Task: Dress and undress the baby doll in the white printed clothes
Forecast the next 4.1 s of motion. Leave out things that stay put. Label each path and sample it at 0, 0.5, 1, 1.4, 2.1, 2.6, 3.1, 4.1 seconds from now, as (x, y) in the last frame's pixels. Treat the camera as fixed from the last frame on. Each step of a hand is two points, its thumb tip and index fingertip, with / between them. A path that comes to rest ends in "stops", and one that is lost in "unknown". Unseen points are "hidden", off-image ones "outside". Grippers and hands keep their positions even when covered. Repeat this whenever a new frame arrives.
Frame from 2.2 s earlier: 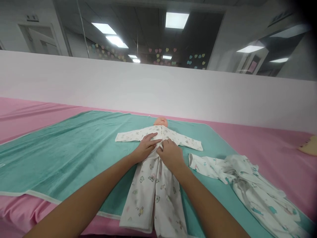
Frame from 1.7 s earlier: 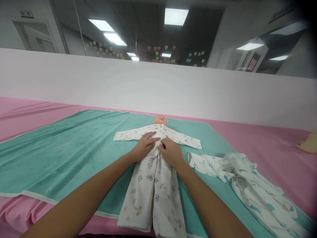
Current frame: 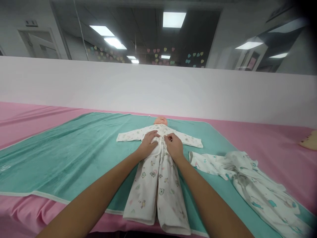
baby doll with white body: (159, 140) (159, 140) (159, 140) (159, 140) (152, 139) (154, 139) (155, 140) (159, 144)
white printed baby shirt: (160, 133) (166, 135) (171, 135) (158, 131) (162, 133) (142, 136) (142, 137) (139, 146)
left hand: (156, 142)/(160, 137) (159, 146)/(156, 148) (121, 135)/(121, 136) (143, 139)/(146, 131) (139, 139)/(139, 131) (139, 139)/(141, 134) (139, 138)/(141, 134) (125, 128)/(127, 132)
right hand: (167, 136)/(167, 140) (190, 142)/(192, 144) (193, 147)/(191, 142) (158, 134)/(157, 129) (140, 136)/(140, 131) (142, 136)/(142, 130) (138, 136)/(140, 132) (134, 138)/(139, 134)

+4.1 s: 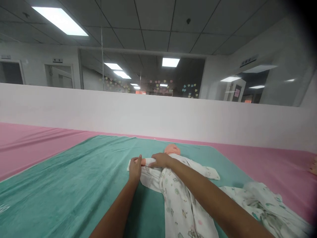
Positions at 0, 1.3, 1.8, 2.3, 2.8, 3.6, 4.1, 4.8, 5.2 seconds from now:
baby doll with white body: (173, 173) (177, 173) (178, 173) (171, 174) (171, 175) (166, 172) (170, 173) (172, 171) (172, 168)
white printed baby shirt: (154, 177) (203, 177) (205, 176) (208, 176) (209, 179) hidden hidden (223, 177) (223, 177)
white printed baby pants: (183, 208) (183, 208) (183, 208) (183, 208) (183, 208) (183, 208) (183, 208) (178, 197) (175, 195)
left hand: (139, 156)/(139, 159) (140, 163)/(141, 163) (188, 162)/(187, 161) (193, 171)/(191, 161) (195, 175)/(194, 169) (186, 158)/(187, 155) (198, 166)/(193, 165) (161, 166)/(159, 166) (166, 169)/(160, 160)
right hand: (149, 167)/(152, 162) (202, 170)/(200, 165) (215, 170)/(217, 175) (225, 164)/(224, 170) (225, 167)/(223, 168) unknown

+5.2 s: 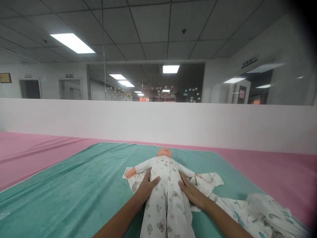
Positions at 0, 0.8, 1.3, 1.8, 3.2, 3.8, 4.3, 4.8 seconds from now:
white printed baby pants: (167, 205) (166, 204) (167, 211) (167, 216) (174, 220) (175, 227) (175, 227) (178, 222)
left hand: (158, 177)/(154, 167) (160, 175)/(158, 167) (159, 174)/(155, 169) (157, 176)/(154, 176) (157, 185)/(151, 186) (159, 206)/(154, 202) (162, 213)/(160, 203) (164, 201)/(158, 201)
right hand: (180, 181)/(179, 169) (175, 176)/(176, 171) (174, 176)/(179, 182) (180, 192)/(176, 184) (180, 181)/(186, 189) (182, 199)/(189, 198) (184, 218)/(178, 199) (181, 192)/(188, 195)

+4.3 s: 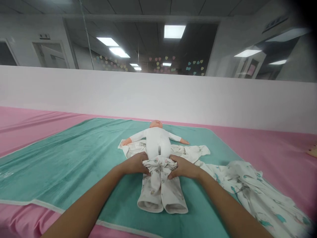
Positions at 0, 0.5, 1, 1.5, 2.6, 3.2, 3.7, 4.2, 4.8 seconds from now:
white printed baby pants: (161, 184) (163, 181) (163, 185) (165, 188) (165, 194) (167, 210) hidden hidden hidden
left hand: (151, 175)/(149, 168) (153, 166)/(148, 166) (153, 171)/(151, 170) (153, 171)/(152, 172) (159, 208)/(159, 179) (148, 214)/(155, 199) unknown
right hand: (170, 178)/(167, 165) (170, 160)/(176, 162) (171, 172)/(174, 167) (172, 170)/(172, 169) (175, 204)/(175, 176) (177, 209)/(177, 191) unknown

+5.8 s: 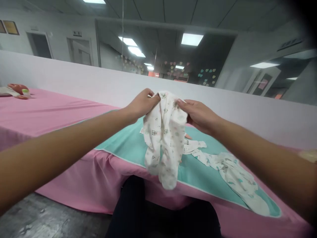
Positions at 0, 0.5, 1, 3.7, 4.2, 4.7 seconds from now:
baby doll with white body: (187, 136) (187, 136) (168, 126) (129, 117) stops
white printed baby shirt: (191, 146) (191, 146) (191, 146) (191, 146) (191, 146) (164, 138)
white printed baby pants: (165, 136) (151, 144) (148, 151) hidden (143, 147) (141, 149)
left hand: (163, 96)/(160, 99) (153, 127)/(154, 128) (161, 131)/(160, 131) unknown
right hand: (179, 99)/(176, 109) (174, 118)/(173, 121) (178, 129)/(175, 132) (136, 115)/(134, 115) (135, 116)/(134, 117) (161, 126)/(162, 124)

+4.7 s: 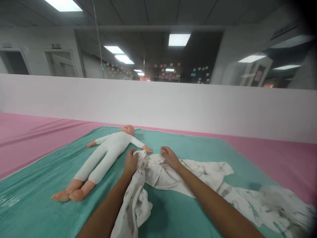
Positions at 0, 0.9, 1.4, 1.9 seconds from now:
white printed baby shirt: (171, 175) (182, 178) (178, 171) (199, 168)
white printed baby pants: (134, 202) (136, 208) (147, 217) (172, 200)
left hand: (138, 153)/(137, 149) (158, 167)/(154, 161) (169, 163)/(167, 155) (179, 182)/(175, 160)
right hand: (163, 152)/(163, 148) (198, 165)/(197, 168) unknown

